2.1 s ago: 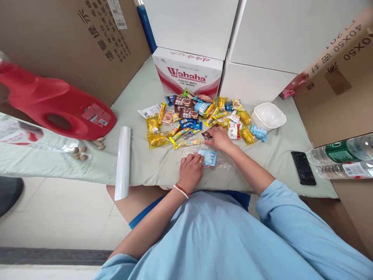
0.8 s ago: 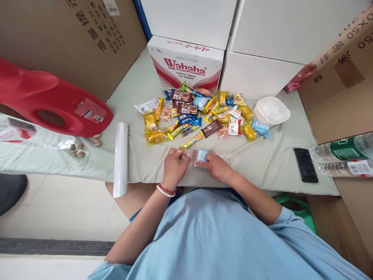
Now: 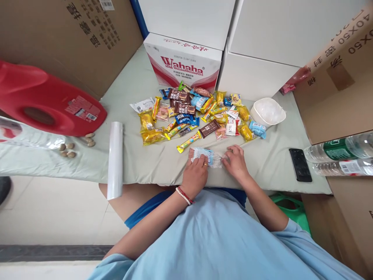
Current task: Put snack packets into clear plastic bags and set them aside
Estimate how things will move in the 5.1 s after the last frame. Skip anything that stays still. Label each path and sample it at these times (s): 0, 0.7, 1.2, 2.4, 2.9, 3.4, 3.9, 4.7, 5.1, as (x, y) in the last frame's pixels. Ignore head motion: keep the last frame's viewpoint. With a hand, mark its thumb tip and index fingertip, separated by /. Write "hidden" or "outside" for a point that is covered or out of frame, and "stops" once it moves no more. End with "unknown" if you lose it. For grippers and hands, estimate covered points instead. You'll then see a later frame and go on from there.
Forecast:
plastic-wrapped blue snack bundle: (205, 157) (195, 156) (216, 159) hidden hidden hidden hidden hidden hidden
clear plastic sheet: hidden hidden hidden hidden hidden (279, 111) (240, 135) (207, 161) (210, 167)
left hand: (205, 168)/(209, 158) (186, 161)/(187, 163) (210, 169)/(212, 163) unknown
right hand: (222, 158)/(223, 156) (201, 152)/(198, 154) (218, 153)/(214, 151) (279, 90)/(278, 90) (293, 93)/(291, 93) (287, 108)/(289, 111) (247, 132)/(246, 135) (221, 164)/(220, 151) (223, 154)/(223, 155)

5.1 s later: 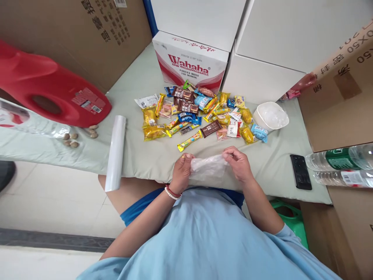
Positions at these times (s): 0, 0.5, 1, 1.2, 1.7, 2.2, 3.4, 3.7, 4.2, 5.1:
clear plastic sheet: (208, 167) (209, 167) (209, 167) (209, 165) (207, 161) (210, 155) (202, 163) (205, 165) (206, 169) (206, 169)
red and white snack packet: (233, 128) (233, 128) (233, 128) (233, 128) (233, 128) (233, 128) (233, 128) (233, 128) (233, 129) (202, 157)
left hand: (190, 153)/(194, 161) (200, 161)/(198, 166) (193, 161)/(197, 167) (191, 160)/(195, 165) (183, 158)/(184, 161) (211, 168)/(206, 165) (171, 149)/(166, 150) (179, 157)/(181, 153) (185, 163)/(185, 156) (186, 166)/(186, 152)
right hand: (222, 155)/(222, 156) (223, 155)/(223, 150) (224, 148)/(225, 150) (228, 144)/(228, 145) (232, 143)/(234, 145) (230, 142)/(234, 148) (230, 149)/(234, 150) (228, 159)/(231, 154) (237, 142)/(236, 132) (216, 163)/(205, 163)

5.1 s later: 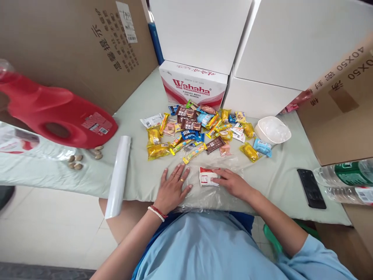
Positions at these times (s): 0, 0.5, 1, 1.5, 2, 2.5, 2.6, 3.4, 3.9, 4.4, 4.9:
clear plastic sheet: (213, 188) (213, 188) (213, 188) (213, 188) (213, 188) (213, 188) (213, 188) (213, 188) (207, 188) (206, 175) (207, 170)
light blue snack packet: (205, 119) (205, 119) (206, 112) (213, 176) (212, 174) (218, 176) (211, 178) stops
left hand: (191, 184)/(191, 169) (189, 184)/(190, 168) (189, 183)/(190, 168) (189, 183)/(190, 168) (189, 183)/(191, 168) (189, 183)/(191, 168) (189, 183)/(191, 168) (183, 185)/(187, 172) (170, 203)/(183, 192) (178, 171)/(172, 181) (201, 192)/(209, 184)
right hand: (222, 181)/(210, 181) (213, 129)/(210, 130) (212, 111)/(212, 116) (220, 174)/(223, 180) (209, 183)/(207, 171) (214, 168)/(211, 170) (208, 169)/(206, 170) (222, 212)/(215, 199) (234, 201)/(230, 200) (229, 171)/(230, 176) (230, 171)/(231, 174)

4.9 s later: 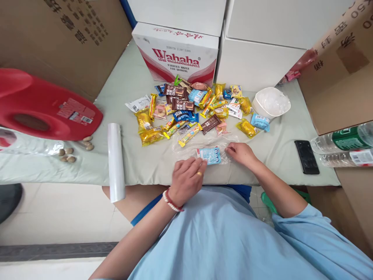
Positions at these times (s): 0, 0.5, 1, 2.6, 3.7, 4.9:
clear plastic sheet: (204, 150) (209, 155) (210, 155) (224, 151) (204, 155) (305, 110)
red and white snack packet: (198, 154) hidden hidden hidden (204, 155) (307, 112)
light blue snack packet: (209, 156) (211, 156) (211, 155) (214, 153) (202, 155) (301, 110)
left hand: (199, 171)/(206, 163) (206, 162)/(211, 156) (207, 163)/(211, 156) (210, 154)/(213, 154) (195, 156)/(196, 156) (183, 158)/(183, 153)
right hand: (227, 149)/(229, 152) (206, 136)/(205, 129) (204, 135)/(203, 132) unknown

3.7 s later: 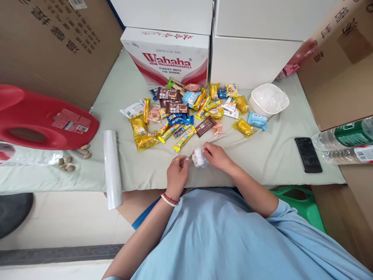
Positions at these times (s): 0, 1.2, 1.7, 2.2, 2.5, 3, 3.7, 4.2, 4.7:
clear plastic sheet: (199, 158) (305, 106) (298, 91) (293, 79) stops
red and white snack packet: (199, 159) (306, 108) (299, 92) (294, 80) stops
light blue snack packet: (199, 157) (302, 105) hidden hidden hidden hidden hidden hidden hidden
clear plastic sheet: hidden hidden hidden hidden hidden (290, 91) (202, 159) (203, 165) (205, 164)
clear plastic sheet: hidden hidden hidden hidden hidden (295, 84) (212, 154) (303, 94) (275, 97)
left hand: (190, 160)/(192, 160) (179, 162)/(179, 157) unknown
right hand: (203, 151)/(204, 154) (306, 112)/(312, 106) unknown

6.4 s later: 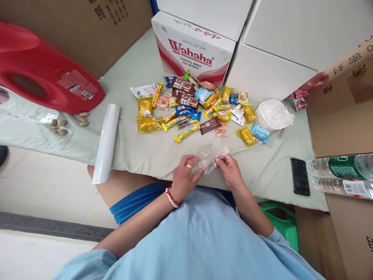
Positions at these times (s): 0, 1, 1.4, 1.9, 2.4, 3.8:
clear plastic sheet: (212, 157) (203, 160) (207, 158) (205, 159) (202, 162) (215, 159)
left hand: (205, 169)/(201, 159) (181, 145)/(186, 154) (171, 145)/(180, 152) (167, 151)/(180, 155) (165, 150)/(182, 155) (190, 166)/(194, 163)
right hand: (214, 159)/(215, 160) (222, 156)/(222, 155) (242, 165)/(242, 164) (186, 169)/(187, 169) (187, 171)/(192, 167) (240, 134)/(243, 135)

